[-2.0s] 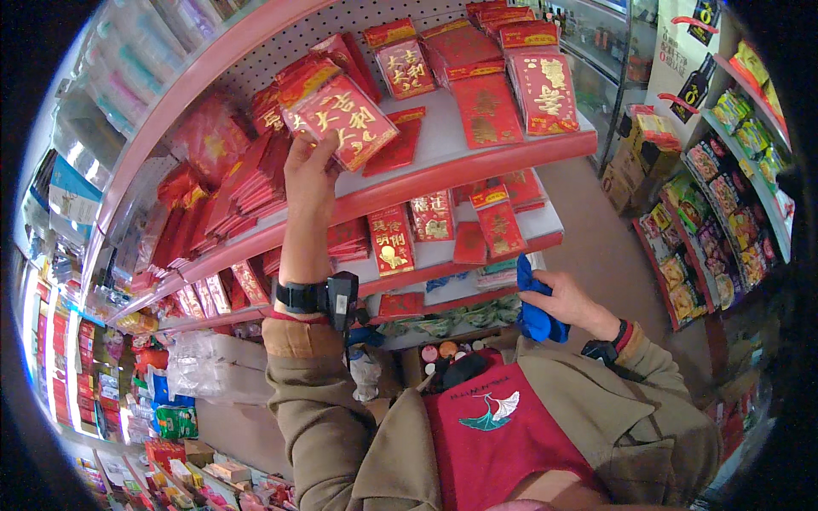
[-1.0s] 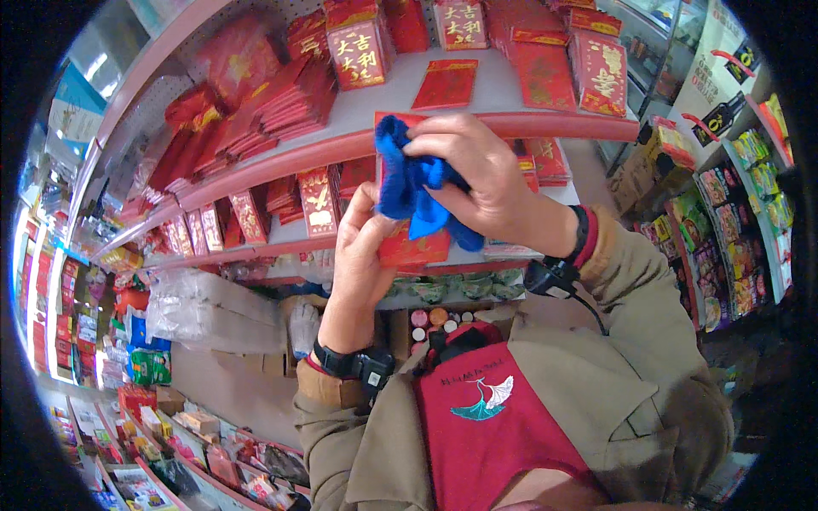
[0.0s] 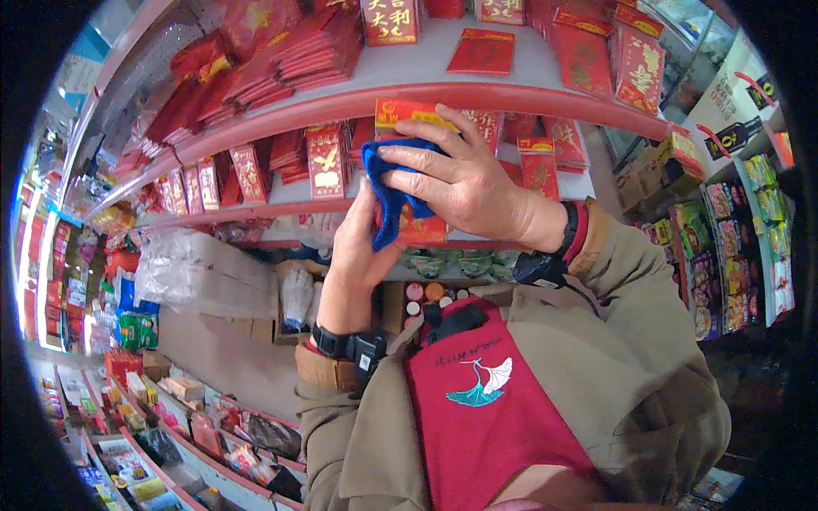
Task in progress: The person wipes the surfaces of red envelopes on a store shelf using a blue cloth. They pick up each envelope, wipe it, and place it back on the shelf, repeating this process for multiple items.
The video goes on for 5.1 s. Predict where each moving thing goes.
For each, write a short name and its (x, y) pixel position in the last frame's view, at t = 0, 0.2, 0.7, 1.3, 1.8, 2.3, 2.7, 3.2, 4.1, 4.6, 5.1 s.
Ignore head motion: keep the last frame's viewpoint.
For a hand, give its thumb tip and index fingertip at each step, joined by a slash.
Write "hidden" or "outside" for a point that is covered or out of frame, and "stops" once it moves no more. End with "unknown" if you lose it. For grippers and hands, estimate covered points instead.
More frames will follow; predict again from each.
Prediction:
blue cloth: (390, 189) (390, 171) (473, 196) (481, 274) (499, 268) (547, 261) (578, 271) (586, 272) (575, 264) (570, 259) (566, 260)
red envelope pack with gold characters: (414, 172) (421, 204) (393, 222) (388, 189) (420, 197) (380, 29) outside (376, 7) (390, 3) stops
red envelope pack with gold characters: (482, 52) (482, 52) (482, 52) (482, 52) (482, 52) (482, 52) (482, 52) (482, 52) (482, 52) (481, 53) (476, 29)
left hand: (361, 185)/(397, 162) (405, 212)/(405, 170) (376, 229)/(372, 182) (374, 199)/(365, 165) (388, 192)/(388, 179) (336, 20)/(340, 16) outside outside (509, 65)/(477, 20) (482, 61)/(460, 10) (468, 30)/(459, 12)
right hand: (418, 196)/(396, 180) (430, 172)/(400, 155) (460, 181)/(439, 168) (444, 258)/(423, 232) (468, 238)/(461, 225) (531, 238)/(536, 224) (577, 253)/(579, 243) (585, 256)/(588, 249) (575, 245)/(574, 241) (568, 241)/(566, 235) (563, 242)/(561, 237)

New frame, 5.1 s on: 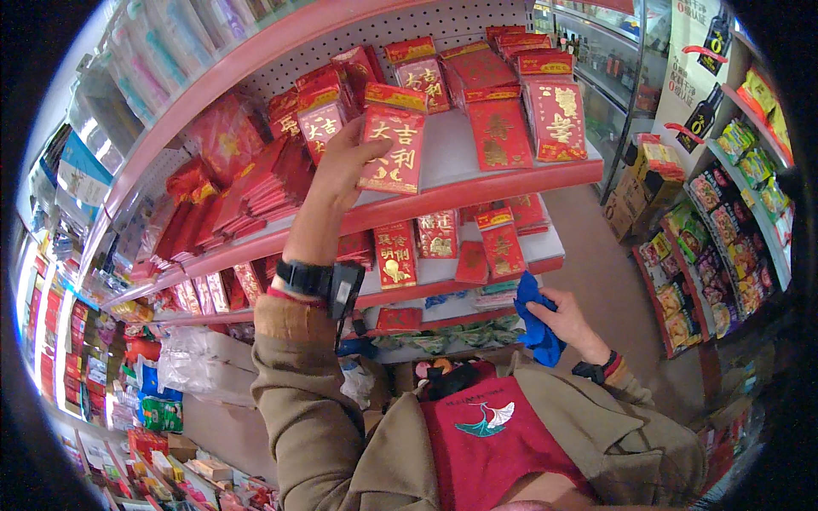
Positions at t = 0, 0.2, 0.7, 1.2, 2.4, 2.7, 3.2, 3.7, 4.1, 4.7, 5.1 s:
blue cloth: (537, 322) (535, 321) (465, 260) (334, 274) (357, 285) (382, 318) (489, 290) (548, 293) (545, 296) (541, 293) (570, 290)
red envelope pack with gold characters: (392, 142) (369, 175) (359, 274) (358, 310) (375, 308) (366, 283) (304, 156) (318, 129) (316, 133) (317, 124) (317, 124)
left hand: (388, 144)/(382, 123) (361, 181)/(363, 163) (355, 288)/(340, 241) (328, 296)/(344, 264) (337, 302)/(356, 276) (343, 288)/(347, 262) (284, 157)/(282, 130) (305, 119)/(309, 101) (294, 128)/(285, 111) (365, 99)/(351, 82) (422, 99)/(390, 112)
right hand: (529, 306)/(529, 301) (528, 304)/(527, 298) (461, 242)/(461, 237) (356, 311)/(341, 277) (385, 311)/(369, 292) (412, 333)/(388, 321) (513, 301)/(496, 286) (561, 304)/(556, 287) (559, 307)/(554, 290) (553, 305)/(547, 285) (580, 303)/(578, 284)

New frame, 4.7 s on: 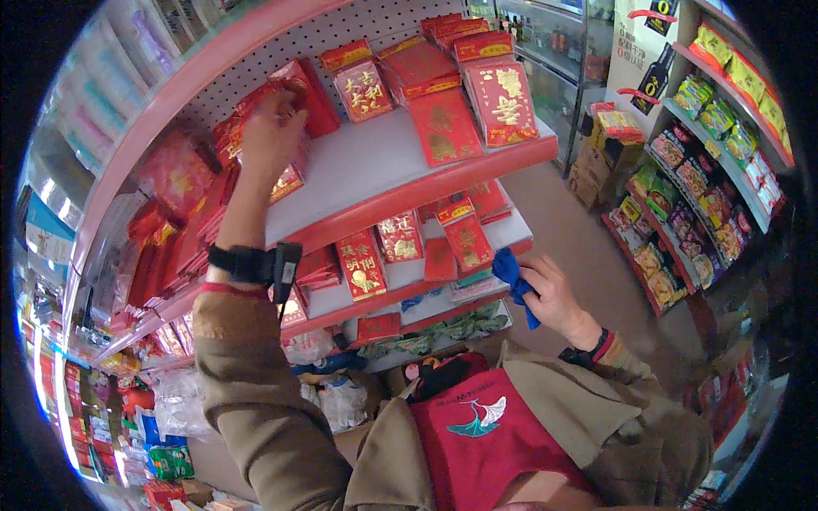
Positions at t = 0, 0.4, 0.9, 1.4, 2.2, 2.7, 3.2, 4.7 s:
blue cloth: (514, 280) (543, 271) (568, 259) (560, 254) (536, 261) (520, 265) (450, 265) (293, 336)
red envelope pack with gold characters: (359, 84) (359, 84) (359, 84) (354, 87) (347, 93) (316, 118) (336, 283) (334, 356)
left hand: (304, 114)/(289, 98) (364, 103)/(333, 122) (373, 90)/(345, 113) (358, 96)/(329, 102) (336, 104)/(324, 106) (305, 133)/(302, 146) (325, 300)/(327, 280) (337, 366)/(316, 326)
right hand: (528, 289)/(519, 271) (555, 282)/(550, 264) (576, 266)/(573, 251) (573, 264)/(568, 249) (549, 271)/(542, 254) (536, 274)/(527, 257) (469, 277)/(451, 262) (331, 339)/(296, 329)

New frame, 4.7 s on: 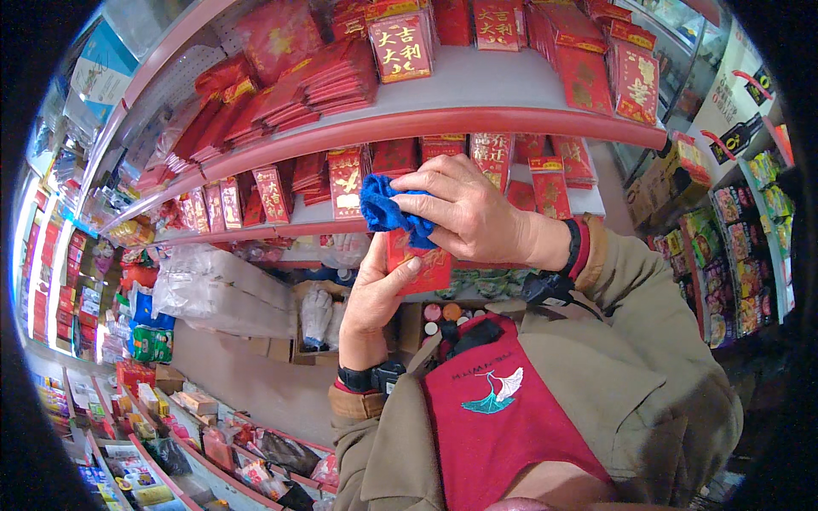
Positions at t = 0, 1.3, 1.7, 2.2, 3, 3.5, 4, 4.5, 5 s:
blue cloth: (390, 210) (504, 252) (539, 234) (589, 258) (595, 261) (618, 268) (621, 266) (612, 260) (594, 246)
red envelope pack with gold characters: (417, 249) (449, 204) (418, 79) (392, 32) (398, 40) stops
red envelope pack with gold characters: (497, 20) (497, 20) (497, 20) (497, 20) (497, 20) (497, 20) (495, 17) (501, 16) (526, 25)
left hand: (415, 261)/(401, 214) (418, 205)/(415, 193) (375, 75)/(371, 73) (356, 21)/(355, 24) (430, 2)/outside (494, 45)/(466, 28) (487, 40)/(448, 14) (486, 30)/(468, 32) (483, 44)/(479, 37)
right hand: (428, 227)/(400, 201) (486, 235)/(490, 221) (535, 227)/(549, 218) (592, 248)/(592, 236) (595, 250)/(595, 241) (620, 258)/(619, 247) (622, 256)/(621, 246) (611, 249)/(610, 238) (593, 231)/(593, 224)

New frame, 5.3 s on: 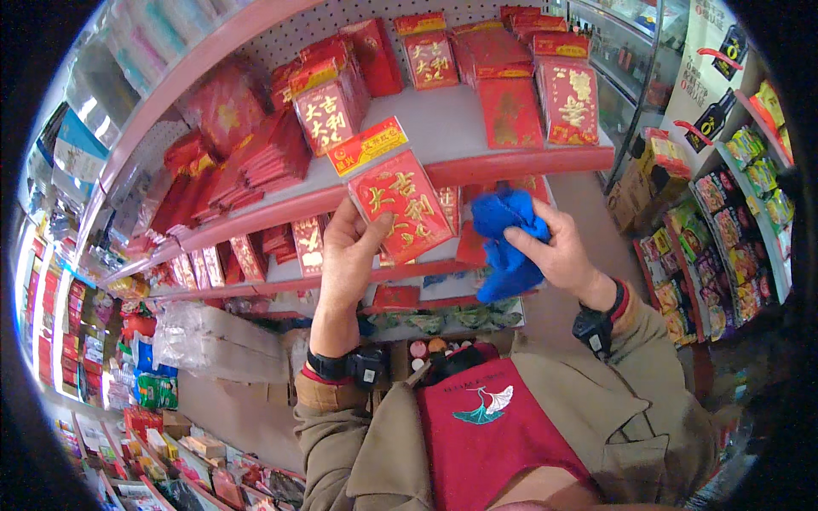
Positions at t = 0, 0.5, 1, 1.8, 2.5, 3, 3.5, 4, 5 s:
blue cloth: (507, 240) (360, 241) (341, 307) (367, 251) (440, 312) (465, 320) (518, 291) (555, 296) (546, 288)
red envelope pack with gold characters: (392, 195) (369, 285) (322, 268) (367, 294) (383, 297) (385, 279) (311, 127) (323, 107) (325, 94)
left hand: (388, 214)/(384, 188) (374, 288)/(364, 247) (340, 310)/(322, 261) (367, 323)/(338, 259) (382, 308)/(349, 258) (381, 291)/(371, 262) (297, 149)/(292, 137) (302, 116)/(303, 111) (354, 145)/(360, 129)
right hand: (508, 234)/(502, 212) (384, 256)/(361, 231) (374, 329)/(353, 320) (396, 260)/(369, 244) (403, 289)/(370, 259) (432, 302)/(408, 284) (516, 285)/(504, 270) (556, 287)/(546, 272) (544, 280)/(536, 267)

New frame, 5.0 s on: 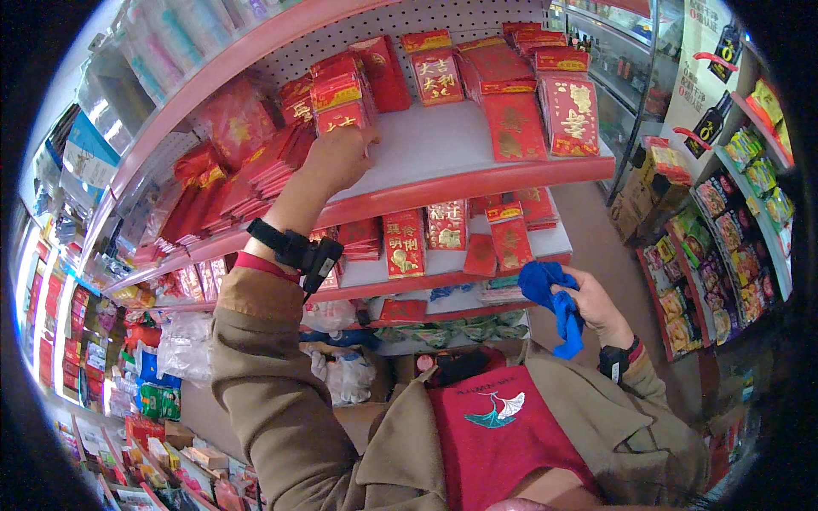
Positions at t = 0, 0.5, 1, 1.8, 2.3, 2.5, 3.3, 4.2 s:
blue cloth: (552, 296) (554, 294) (575, 290) (607, 295) (577, 292) (558, 302) (545, 332) (562, 321)
stack of red envelope packs: (435, 70) (435, 70) (435, 70) (429, 75) (414, 67) (364, 116) (468, 273) (483, 244)
left hand: (365, 160)/(371, 144) (368, 152)/(373, 133) (433, 103)/(420, 107) (429, 85)/(420, 88) (405, 65)/(391, 56) (346, 148)/(332, 139) (458, 278)/(461, 277) (473, 248)/(459, 241)
right hand: (550, 288)/(542, 276) (552, 287)/(545, 273) (575, 282)/(566, 270) (607, 287)/(599, 275) (574, 285)/(568, 275) (554, 290)/(548, 280) (541, 320)/(540, 310) (558, 309)/(554, 300)

